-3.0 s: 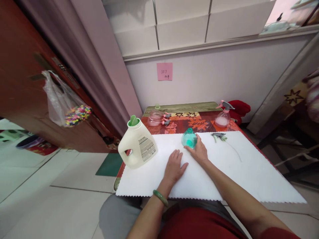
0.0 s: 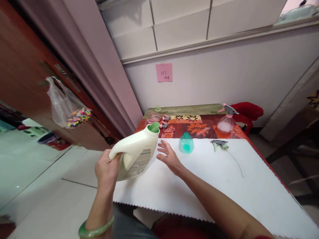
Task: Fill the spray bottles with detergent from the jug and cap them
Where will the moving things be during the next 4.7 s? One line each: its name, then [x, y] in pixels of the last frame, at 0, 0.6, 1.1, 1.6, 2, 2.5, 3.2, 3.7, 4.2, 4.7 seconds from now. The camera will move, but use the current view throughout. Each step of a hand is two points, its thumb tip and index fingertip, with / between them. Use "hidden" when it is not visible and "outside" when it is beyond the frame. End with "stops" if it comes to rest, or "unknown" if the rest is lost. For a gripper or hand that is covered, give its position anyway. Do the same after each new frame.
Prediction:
cream detergent jug with green spout: [135, 153] [139, 155] [139, 154] [139, 156] [138, 157] [141, 154] [142, 144] [142, 142] stops
left hand: [120, 151]/[117, 155] [128, 156]/[110, 150] [126, 169]/[129, 159] [138, 168]/[133, 161] [141, 170]/[135, 164] [142, 167]/[135, 162] [139, 157]/[130, 153] [140, 156]/[130, 152] stops
right hand: [155, 155]/[160, 141] [154, 152]/[157, 140] [160, 142]/[161, 137] [160, 140]/[163, 137] [162, 139]/[164, 137] [171, 133]/[169, 133] [176, 129]/[173, 131] [178, 128]/[174, 130] stops

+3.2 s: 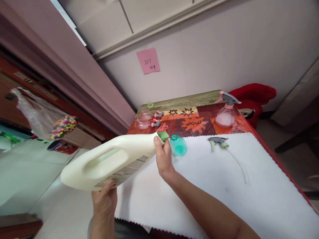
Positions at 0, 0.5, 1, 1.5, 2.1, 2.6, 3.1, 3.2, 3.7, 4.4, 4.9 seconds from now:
cream detergent jug with green spout: [113, 162] [111, 160] [111, 159] [110, 159] [110, 159] [108, 160] [106, 160] stops
left hand: [114, 176]/[106, 170] [114, 175]/[105, 169] [114, 174]/[103, 167] [114, 174]/[104, 167] [114, 174]/[103, 166] [112, 174]/[101, 167] [113, 172]/[103, 165] [113, 173]/[101, 166] [112, 173]/[101, 166] [110, 174]/[99, 167] [110, 176]/[99, 169]

